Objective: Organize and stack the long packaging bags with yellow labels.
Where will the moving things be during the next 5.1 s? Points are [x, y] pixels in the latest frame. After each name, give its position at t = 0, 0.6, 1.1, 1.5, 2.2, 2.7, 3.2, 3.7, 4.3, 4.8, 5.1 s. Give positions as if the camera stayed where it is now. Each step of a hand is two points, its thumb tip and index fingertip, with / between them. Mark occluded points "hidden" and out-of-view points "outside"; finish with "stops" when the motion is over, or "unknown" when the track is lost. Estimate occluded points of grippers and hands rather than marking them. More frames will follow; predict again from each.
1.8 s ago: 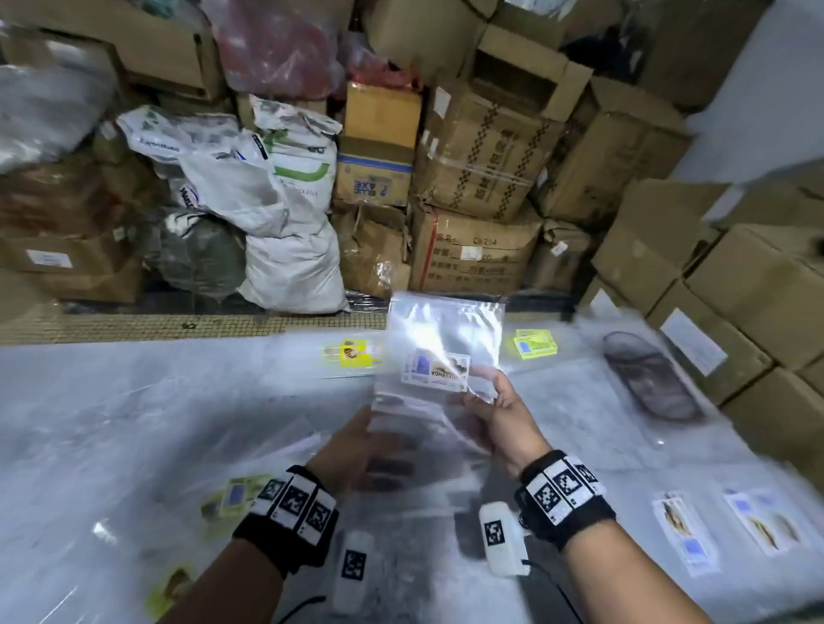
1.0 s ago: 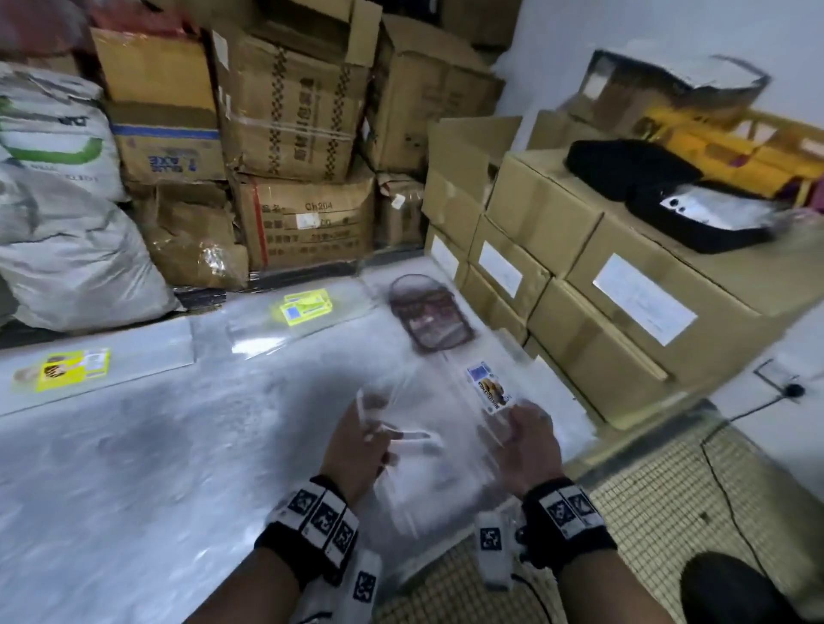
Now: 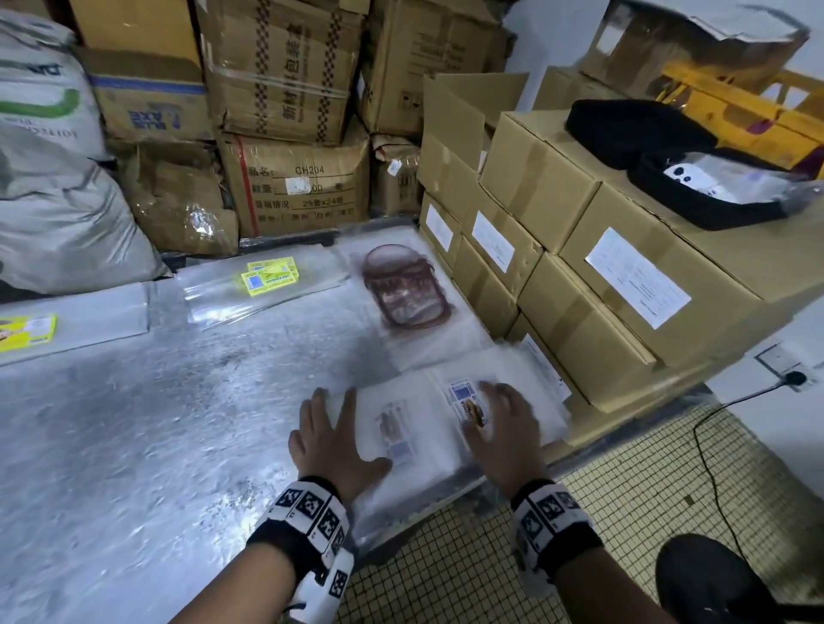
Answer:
clear bags with white-blue labels: [448, 422] [437, 424] [324, 442] hidden hidden hidden hidden hidden hidden hidden hidden
clear bag with green-blue label: outside outside outside outside outside [36, 428] [66, 430] stops
long bag with yellow label: outside outside outside outside outside outside outside outside [8, 493] outside outside
left hand: [390, 459]/[348, 385] [350, 442]/[327, 390] outside outside outside outside outside outside outside outside outside
right hand: [458, 422]/[477, 386] [406, 436]/[420, 394] [35, 519]/[26, 482] outside [10, 475]/[22, 450] outside/[9, 424] outside outside outside outside outside

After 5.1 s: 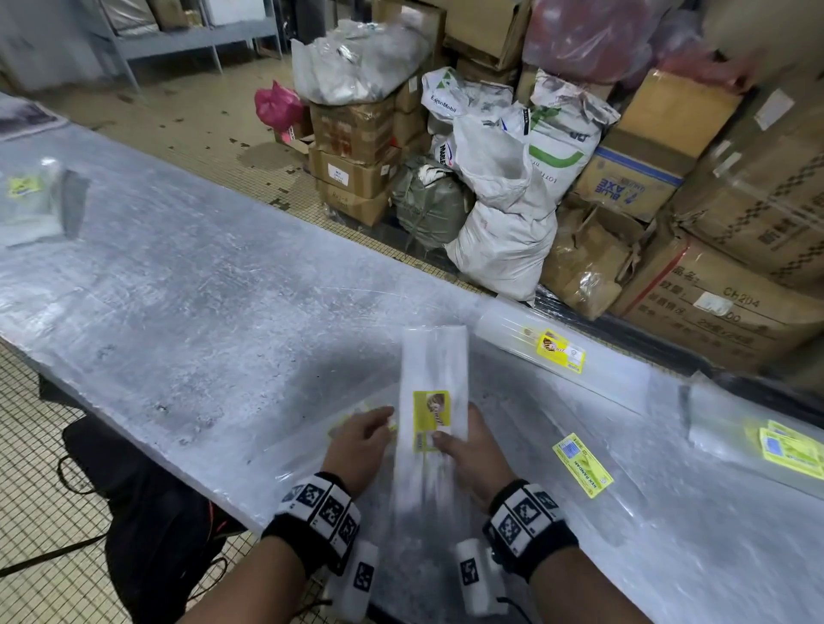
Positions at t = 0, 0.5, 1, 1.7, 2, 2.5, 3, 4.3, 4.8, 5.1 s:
long bag with yellow label: [431, 422] [472, 431] [463, 430] [496, 398] [469, 414] [478, 427] [445, 372] [522, 398] [571, 344] [563, 347]
long bag with yellow label: [354, 425] [376, 430] [389, 406] [436, 361] [472, 383] [489, 408] [444, 353] [518, 389] [573, 333] [566, 337]
left hand: [387, 431]/[392, 406] [364, 433]/[342, 407] [389, 424]/[386, 402] [429, 400]/[418, 382] [454, 411]/[444, 378] [451, 422]/[458, 399] [431, 370]/[410, 351] [441, 378]/[440, 357] [500, 322]/[491, 298] [500, 330]/[482, 302]
right hand: [435, 439]/[444, 410] [470, 441]/[480, 413] [467, 445]/[477, 413] [513, 409]/[510, 387] [502, 402]/[497, 380] [490, 419]/[494, 386] [507, 425]/[500, 434] [600, 448]/[626, 437] [641, 382]/[660, 374] [626, 378]/[650, 376]

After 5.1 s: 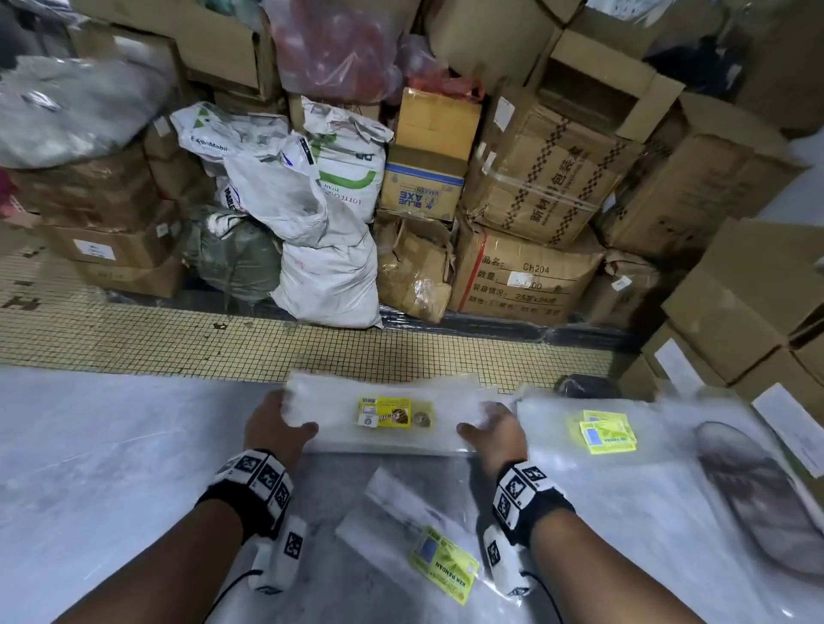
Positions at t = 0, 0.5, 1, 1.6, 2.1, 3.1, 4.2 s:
clear bag with green-blue label: [442, 561] [442, 561] [442, 561] [445, 576] [515, 568] [611, 434] hidden
long bag with yellow label: [391, 414] [389, 417] [390, 419] [377, 424] stops
long bag with yellow label: [385, 413] [384, 417] [383, 419] [368, 435] stops
stack of bags with green-blue labels: [605, 432] [605, 432] [605, 432] [605, 432] [605, 432] [605, 436] [596, 452]
left hand: [314, 427]/[286, 397] [366, 425]/[345, 375] [370, 437]/[348, 383] [392, 547]/[393, 504] [419, 514]/[429, 510] [572, 449]/[550, 406] [565, 466]/[550, 417]
right hand: [459, 427]/[480, 411] [413, 427]/[430, 386] [421, 428]/[434, 388] [467, 592]/[476, 554] [582, 577]/[586, 555] [636, 423]/[629, 406] [609, 462]/[594, 416]

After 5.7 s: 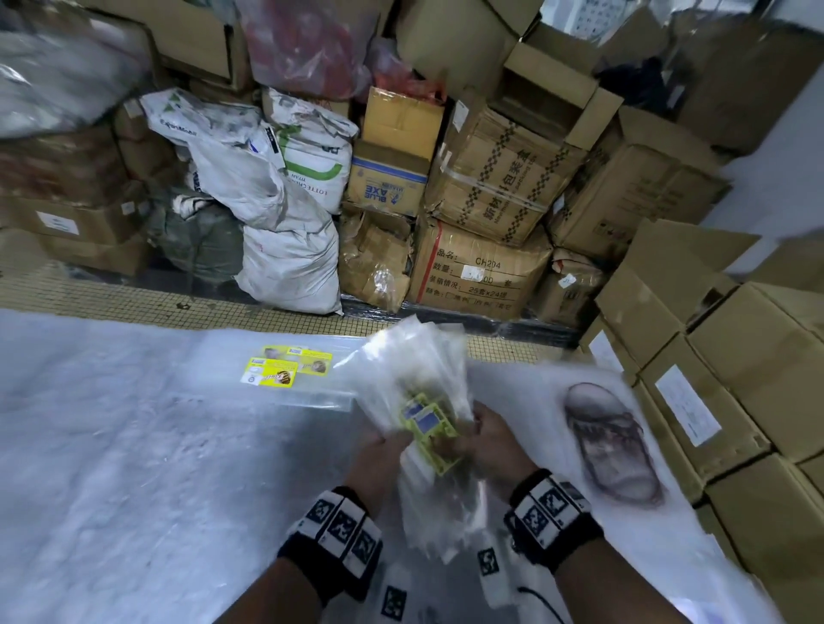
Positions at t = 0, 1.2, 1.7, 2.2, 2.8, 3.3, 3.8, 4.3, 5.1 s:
stack of bags with green-blue labels: [427, 431] [233, 556] [256, 412] [257, 408] [264, 407] [267, 411] [266, 423] [269, 422] [267, 435]
left hand: [416, 427]/[410, 432] [239, 513]/[235, 480] [241, 436]/[240, 405] [248, 442]/[245, 385] [243, 460]/[258, 395] [262, 443]/[263, 396] [253, 466]/[246, 394] [249, 481]/[255, 413] [243, 485]/[263, 422]
right hand: [425, 450]/[437, 416] [254, 538]/[275, 499] [282, 443]/[298, 408] [271, 442]/[301, 388] [282, 459]/[302, 387] [295, 436]/[299, 396] [290, 467]/[309, 394] [293, 473]/[310, 399] [290, 477]/[305, 410]

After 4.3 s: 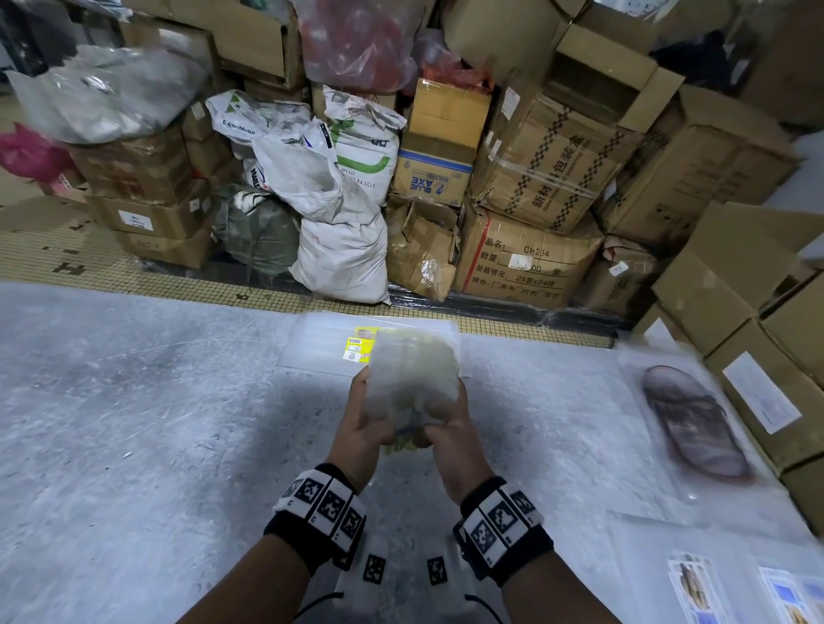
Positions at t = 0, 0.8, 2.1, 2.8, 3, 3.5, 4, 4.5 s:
stack of bags with green-blue labels: [412, 386] [411, 397] [412, 399] stops
left hand: [402, 436]/[395, 379] [399, 438]/[390, 390] [412, 447]/[398, 394] [399, 441]/[398, 396] [407, 437]/[397, 397] [413, 436]/[400, 393] [404, 440]/[386, 392] [399, 445]/[400, 397]
right hand: [422, 434]/[431, 370] [424, 436]/[432, 379] [413, 441]/[427, 386] [426, 439]/[435, 389] [423, 432]/[433, 390] [423, 432]/[428, 389] [420, 437]/[427, 392] [430, 442]/[427, 398]

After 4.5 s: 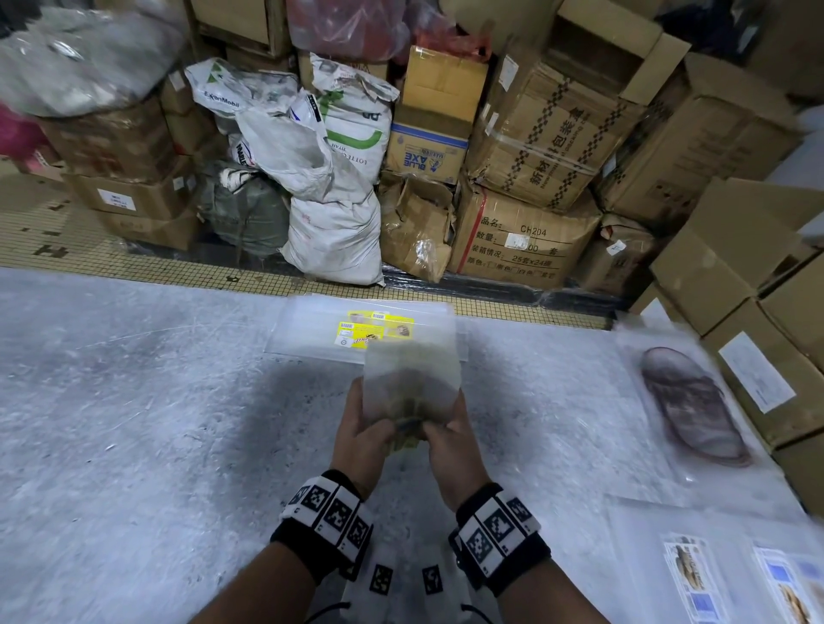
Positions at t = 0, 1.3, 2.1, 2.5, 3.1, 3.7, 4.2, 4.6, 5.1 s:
stack of bags with green-blue labels: [411, 390] [383, 444] [400, 429] [412, 424] [415, 418] [419, 413] [419, 412] [422, 407] [423, 406]
left hand: [392, 434]/[393, 385] [369, 440]/[362, 427] [335, 428]/[331, 405] [352, 429]/[346, 403] [362, 438]/[356, 399] [362, 419]/[360, 393] [366, 425]/[356, 379] [366, 421]/[363, 373] [369, 420]/[367, 385]
right hand: [424, 431]/[422, 385] [416, 435]/[404, 452] [453, 455]/[454, 432] [471, 439]/[474, 409] [467, 434]/[477, 404] [475, 432]/[481, 405] [465, 439]/[478, 397] [470, 440]/[487, 395] [469, 433]/[485, 394]

